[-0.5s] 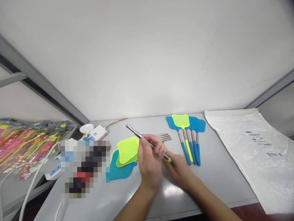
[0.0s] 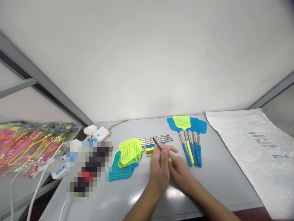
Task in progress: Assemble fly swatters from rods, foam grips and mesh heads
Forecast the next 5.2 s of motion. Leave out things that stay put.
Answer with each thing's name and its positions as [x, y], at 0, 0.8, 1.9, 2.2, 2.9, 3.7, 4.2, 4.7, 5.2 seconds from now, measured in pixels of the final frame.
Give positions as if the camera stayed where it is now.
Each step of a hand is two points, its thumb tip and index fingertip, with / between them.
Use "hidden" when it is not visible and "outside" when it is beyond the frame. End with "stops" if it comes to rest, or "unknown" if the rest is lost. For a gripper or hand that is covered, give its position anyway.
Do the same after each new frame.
telescopic metal rod: [159, 147] [186, 155] [184, 149] [179, 150] [167, 159] [164, 162] [182, 155] [153, 154] [109, 161]
neon yellow foam grip: [170, 161] [164, 172] [162, 170] [162, 171] [160, 171] [157, 173] [160, 168] [140, 175] [103, 177]
left hand: [166, 149]/[172, 157] [167, 171]/[166, 152] [157, 178]/[157, 184] [162, 175]/[163, 177] [161, 173]/[165, 168] [160, 172]/[164, 158] [152, 173]/[155, 174] [136, 184]/[138, 188] [104, 176]/[112, 183]
right hand: [164, 159]/[162, 167] [172, 156]/[170, 165] [182, 134]/[184, 147] [170, 140]/[170, 156] [155, 153]/[160, 166] [154, 155]/[153, 168] [175, 149]/[163, 159] [145, 151]/[143, 163] [103, 158]/[109, 164]

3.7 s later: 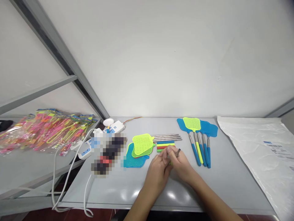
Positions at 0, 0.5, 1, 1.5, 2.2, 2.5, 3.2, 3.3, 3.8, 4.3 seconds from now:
telescopic metal rod: [176, 154] [195, 149] [167, 146] [127, 148] [131, 153] [147, 157] [177, 155] stops
neon yellow foam grip: [169, 163] [173, 158] [155, 162] [125, 159] hidden hidden hidden hidden hidden hidden
neon yellow mesh swatter head: [143, 143] [143, 143] [143, 143] [143, 143] [144, 147] [158, 132] [195, 135] stops
left hand: [170, 165]/[175, 153] [164, 164]/[166, 165] [149, 171]/[150, 176] [124, 159]/[129, 166] [130, 162]/[135, 173] [146, 164]/[151, 175] [175, 161]/[175, 170] [176, 161]/[175, 171] [175, 161]/[176, 171] [175, 161]/[178, 171]
right hand: [167, 147]/[166, 159] [188, 142]/[175, 151] [161, 141]/[157, 153] [124, 144]/[127, 151] [137, 145]/[141, 139] [158, 126]/[158, 129] [203, 135]/[196, 132] [203, 136]/[197, 132] [203, 135]/[198, 130] [201, 134]/[196, 129]

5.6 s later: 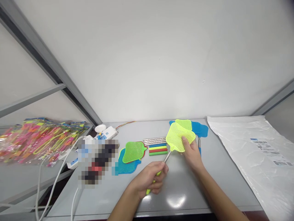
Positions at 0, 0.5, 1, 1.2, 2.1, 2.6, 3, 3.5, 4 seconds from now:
telescopic metal rod: [167, 158] [167, 156] [165, 161] [179, 154] [192, 151] [196, 147] [203, 146] [212, 146] [215, 144]
neon yellow foam grip: [153, 183] [151, 189] [148, 196] hidden hidden hidden hidden hidden hidden
neon yellow mesh swatter head: [180, 137] [182, 135] [177, 142] [203, 130] [237, 130] [257, 122] [270, 119] outside outside
left hand: [165, 162]/[165, 173] [166, 161]/[166, 169] [168, 160]/[169, 171] [171, 164]/[166, 176] [169, 164]/[165, 175] [165, 163]/[159, 173] [166, 165]/[161, 175] [154, 169]/[148, 179] [153, 168]/[148, 177]
right hand: [183, 137]/[180, 132] [183, 136]/[180, 134] [173, 147]/[178, 155] [195, 135]/[197, 141] [188, 147]/[181, 155] [208, 138]/[200, 141] [191, 146]/[186, 153] [221, 136]/[212, 143] [199, 144]/[193, 148]

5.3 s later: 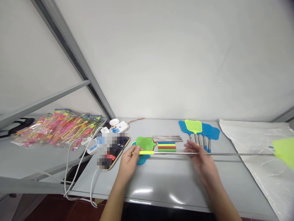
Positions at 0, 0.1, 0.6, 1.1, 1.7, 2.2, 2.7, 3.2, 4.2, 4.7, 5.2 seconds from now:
telescopic metal rod: [214, 154] [201, 152] [185, 154] [167, 147] [181, 150] [212, 135] [216, 134] [207, 139] [203, 139] stops
neon yellow foam grip: hidden [136, 153] [142, 154] [139, 150] [164, 157] [211, 156] [211, 157] [211, 158] [205, 159] stops
neon yellow mesh swatter head: [285, 152] [275, 150] [247, 155] [209, 143] [207, 141] [215, 115] [212, 117] [206, 127] [201, 126] [202, 127] [205, 128]
right hand: [202, 145]/[191, 143] [220, 142]/[206, 139] [195, 143]/[180, 141] [202, 144]/[193, 138] [181, 148]/[176, 143] [205, 142]/[208, 152] [215, 137]/[212, 137] [208, 139]/[208, 142] [204, 141]/[206, 137] [204, 142]/[204, 137] [199, 139]/[201, 136]

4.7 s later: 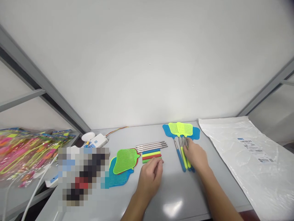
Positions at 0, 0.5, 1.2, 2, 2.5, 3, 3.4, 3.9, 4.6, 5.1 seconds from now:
neon yellow foam grip: [189, 163] [187, 163] [188, 155] [188, 155] hidden hidden hidden hidden hidden hidden
telescopic metal rod: hidden [149, 145] [141, 147] [194, 142] [191, 147] [146, 143] [141, 159] [141, 176] [122, 203] [131, 213]
green foam grip: [147, 161] [147, 161] [147, 161] [155, 164] [149, 170] [147, 181] [147, 177] [148, 178] [148, 180] [140, 189]
left hand: [161, 163]/[164, 165] [150, 169]/[154, 170] [136, 183]/[139, 179] [147, 172]/[147, 166] [147, 175]/[148, 171] [150, 184]/[150, 180] [149, 180]/[151, 176] [150, 182]/[152, 176] [148, 186]/[151, 183] [128, 160]/[143, 167]
right hand: [188, 145]/[187, 140] [182, 143]/[184, 139] [145, 145]/[146, 146] [197, 151]/[194, 143] [187, 152]/[181, 149] [153, 149]/[152, 161] [145, 162]/[148, 173] [142, 168]/[147, 178] [139, 157]/[143, 174] [168, 151]/[160, 176]

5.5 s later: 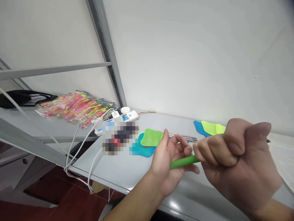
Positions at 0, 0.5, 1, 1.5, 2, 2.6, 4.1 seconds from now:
telescopic metal rod: [225, 152] [199, 141] [149, 143] [132, 147] [131, 148] [136, 141] [197, 151]
green foam grip: [184, 162] [178, 158] [149, 175] [142, 175] [143, 175] [145, 166] [183, 168]
green mesh swatter head: [152, 138] [152, 138] [152, 138] [148, 142] [147, 140] [156, 118] [216, 136]
left hand: [166, 130]/[185, 143] [177, 137]/[188, 160] [154, 149]/[156, 164] [138, 149]/[145, 164] [137, 150]/[143, 161] [143, 142]/[147, 154] [198, 156]/[203, 167]
right hand: [266, 117]/[239, 155] [216, 113]/[203, 137] [149, 130]/[147, 128] [143, 148]/[141, 133] [144, 152]/[138, 128] [149, 130]/[152, 103] [228, 126]/[227, 132]

